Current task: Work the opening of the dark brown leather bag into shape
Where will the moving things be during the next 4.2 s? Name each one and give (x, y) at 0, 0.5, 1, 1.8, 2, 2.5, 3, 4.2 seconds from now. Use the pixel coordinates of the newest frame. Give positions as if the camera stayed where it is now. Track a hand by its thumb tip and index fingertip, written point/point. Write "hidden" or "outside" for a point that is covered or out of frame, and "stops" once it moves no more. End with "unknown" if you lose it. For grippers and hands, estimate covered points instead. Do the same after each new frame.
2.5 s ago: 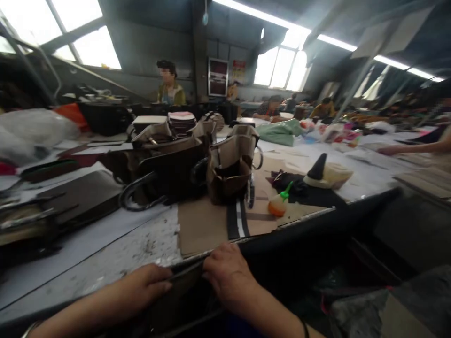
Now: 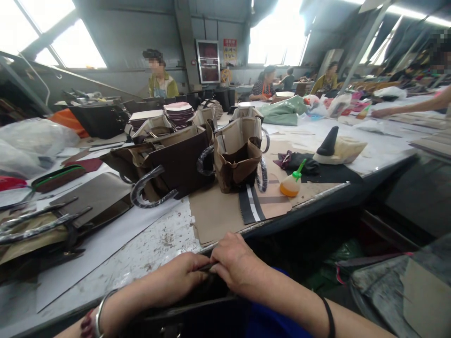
dark brown leather bag: (194, 312) (195, 317) (181, 301) (207, 287) (201, 279) (198, 279) (192, 282) (188, 286)
left hand: (207, 277)/(220, 283) (197, 281)/(214, 282) (171, 281)/(187, 280) (199, 276)/(208, 278) (201, 264)/(211, 265) (205, 258)/(213, 261) (201, 263)/(208, 265) (194, 269)/(208, 266)
right hand: (212, 271)/(215, 270) outside/(218, 290) (234, 228)/(224, 229) (246, 245)/(234, 231) (236, 244)/(231, 238) (229, 240)/(231, 237) (224, 247)/(225, 239) (210, 244)/(214, 242)

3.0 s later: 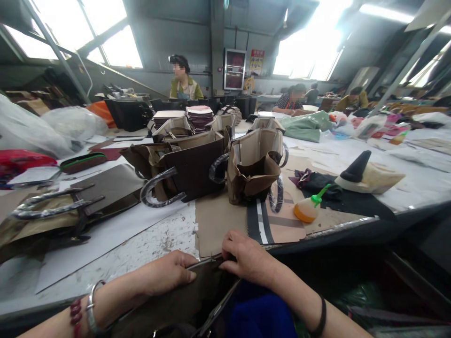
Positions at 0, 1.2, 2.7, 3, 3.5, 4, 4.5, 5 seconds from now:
dark brown leather bag: (185, 304) (180, 308) (186, 323) (183, 328) outside (191, 324) (195, 325) (188, 330)
left hand: (198, 284)/(206, 288) (190, 291)/(205, 289) (199, 271)/(211, 270) (193, 281)/(205, 282) (204, 313)/(207, 322) (209, 296)/(209, 305) (208, 295)/(211, 302) (207, 302)/(211, 309)
right hand: (225, 268)/(227, 259) (211, 261)/(215, 260) (243, 300)/(231, 305) (236, 291)/(232, 298) (245, 283)/(242, 289) (247, 281)/(241, 283) (246, 287)/(245, 291) (234, 292)/(224, 271)

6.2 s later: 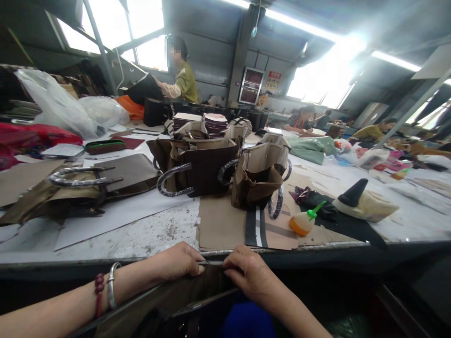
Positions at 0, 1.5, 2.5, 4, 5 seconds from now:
dark brown leather bag: (185, 304) (186, 305) (183, 309) (191, 307) (169, 325)
left hand: (202, 272)/(206, 281) (206, 276)/(211, 282) (203, 275)/(213, 281) (209, 280)/(217, 288) (207, 280)/(218, 282)
right hand: (229, 271)/(224, 272) (235, 278)/(230, 271) (220, 284)/(232, 279) (240, 297)/(241, 292) (215, 282)/(227, 291)

